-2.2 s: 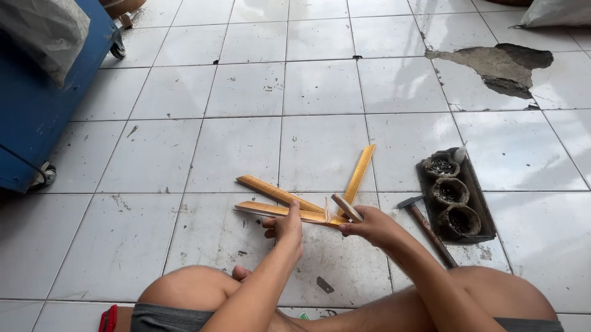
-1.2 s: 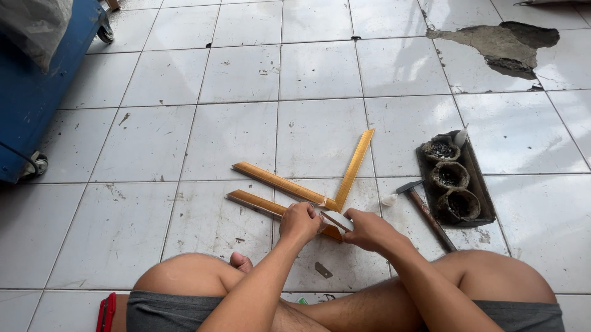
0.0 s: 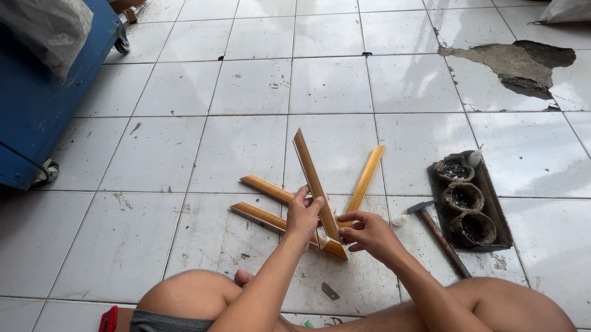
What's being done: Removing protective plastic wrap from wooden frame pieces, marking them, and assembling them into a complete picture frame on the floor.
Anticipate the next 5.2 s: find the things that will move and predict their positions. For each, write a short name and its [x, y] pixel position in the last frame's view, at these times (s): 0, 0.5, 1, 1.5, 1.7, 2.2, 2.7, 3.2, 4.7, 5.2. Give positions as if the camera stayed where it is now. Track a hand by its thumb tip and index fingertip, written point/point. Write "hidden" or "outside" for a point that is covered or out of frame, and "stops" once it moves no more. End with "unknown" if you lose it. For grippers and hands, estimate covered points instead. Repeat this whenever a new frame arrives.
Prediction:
short gold wooden frame piece: [317, 186] [330, 196] [328, 191] [340, 206] [339, 209] [343, 191] [381, 185] [367, 197] [360, 205] [360, 205]
L-shaped joined gold frame half: [344, 222] [344, 222] [344, 222] [344, 222] [344, 222] [344, 222] [327, 224] [327, 215] stops
clear plastic wrap strip: hidden hidden hidden [349, 218] [347, 215] [363, 208] [375, 204] [362, 208] [346, 198] [346, 198]
left hand: [321, 199]/[316, 186] [338, 209]/[330, 194] [336, 201]/[330, 187] [343, 216]/[339, 204] [343, 215]/[338, 205] [332, 193]/[334, 194] [330, 246]/[331, 216] [355, 239]/[358, 233] [337, 253]/[338, 242] [341, 251]/[345, 240]
right hand: [337, 232]/[337, 221] [339, 220]/[343, 210] [338, 235]/[338, 233] [353, 210]/[348, 216] [351, 213]/[350, 215] [353, 219]/[351, 221] [365, 218]/[378, 213] [350, 229]/[358, 225] [358, 231]/[359, 250] [357, 237]/[358, 252]

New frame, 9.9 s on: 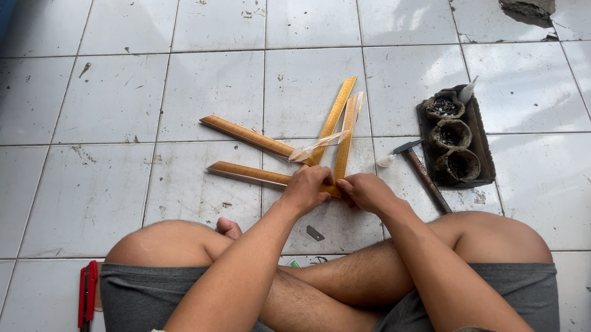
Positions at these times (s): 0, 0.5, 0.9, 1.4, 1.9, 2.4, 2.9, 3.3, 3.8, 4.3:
left hand: [327, 197]/[329, 184] [326, 196]/[331, 189] [325, 195]/[332, 187] [327, 196]/[333, 186] [326, 197]/[332, 183] [328, 198]/[332, 184] [328, 196]/[337, 178] [329, 196]/[345, 179] [330, 197]/[343, 190] [330, 197]/[342, 192]
right hand: [340, 180]/[342, 197] [341, 181]/[344, 198] [340, 181]/[343, 198] [341, 182]/[345, 199] [341, 182]/[345, 200] [340, 182]/[344, 200] [341, 182]/[345, 201] [348, 193]/[346, 202] [351, 204]/[343, 204] [345, 196]/[346, 208]

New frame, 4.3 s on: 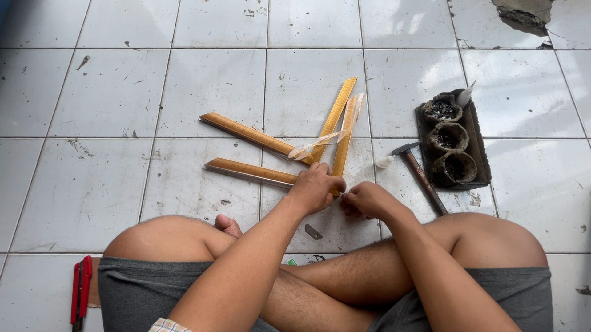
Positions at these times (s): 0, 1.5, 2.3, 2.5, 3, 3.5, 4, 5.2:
clear plastic wrap strip: [329, 138] [329, 138] [329, 138] [329, 138] [345, 143] [347, 150] [346, 151] [319, 129]
left hand: [329, 196]/[341, 191] [328, 195]/[342, 189] [329, 194]/[342, 190] [330, 195]/[341, 192] [327, 195]/[341, 182] [325, 193]/[328, 183] [325, 194]/[328, 182] [284, 144]/[277, 142]
right hand: [344, 195]/[344, 207] [342, 195]/[340, 202] [351, 185]/[350, 194] [352, 190]/[352, 198] [349, 188]/[352, 197] [344, 179]/[343, 197] [343, 180]/[344, 198] [340, 178]/[342, 194]

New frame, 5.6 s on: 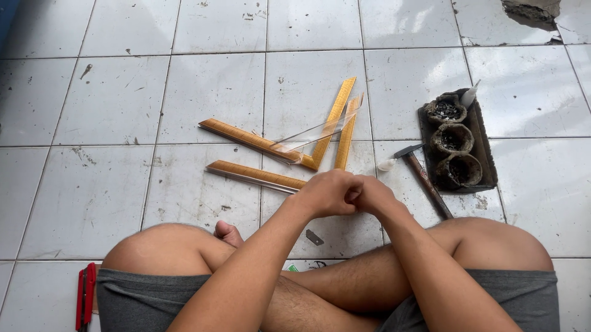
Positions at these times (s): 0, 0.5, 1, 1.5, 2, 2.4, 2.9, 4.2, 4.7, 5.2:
left hand: [354, 207]/[351, 201] [330, 202]/[329, 186] [330, 201]/[330, 186] [330, 201]/[329, 187] [330, 202]/[329, 186] [331, 203]/[330, 186] [330, 201]/[328, 186] [333, 201]/[345, 187] [334, 201]/[344, 195] [334, 200]/[342, 196]
right hand: [348, 189]/[353, 200] [341, 180]/[343, 200] [341, 182]/[343, 201] [342, 183]/[343, 201] [343, 186]/[343, 202] [343, 186]/[342, 201] [342, 185]/[342, 201] [344, 192]/[343, 205] [347, 200]/[346, 210] [415, 164]/[424, 154]

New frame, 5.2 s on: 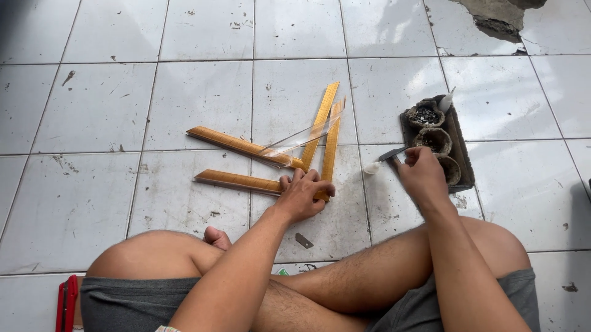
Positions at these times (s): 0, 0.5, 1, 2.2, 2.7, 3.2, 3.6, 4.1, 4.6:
small white glue bottle: [371, 169] [373, 171] [362, 180] [342, 194] stops
left hand: [321, 202]/[329, 198] [321, 203]/[328, 199] [321, 202]/[328, 198] [322, 201]/[330, 196] [320, 201]/[332, 187] [320, 201]/[332, 184] [320, 200]/[331, 191] stops
right hand: [398, 165]/[406, 155] [370, 175]/[371, 166] [359, 183]/[363, 182] [340, 187]/[337, 192] stops

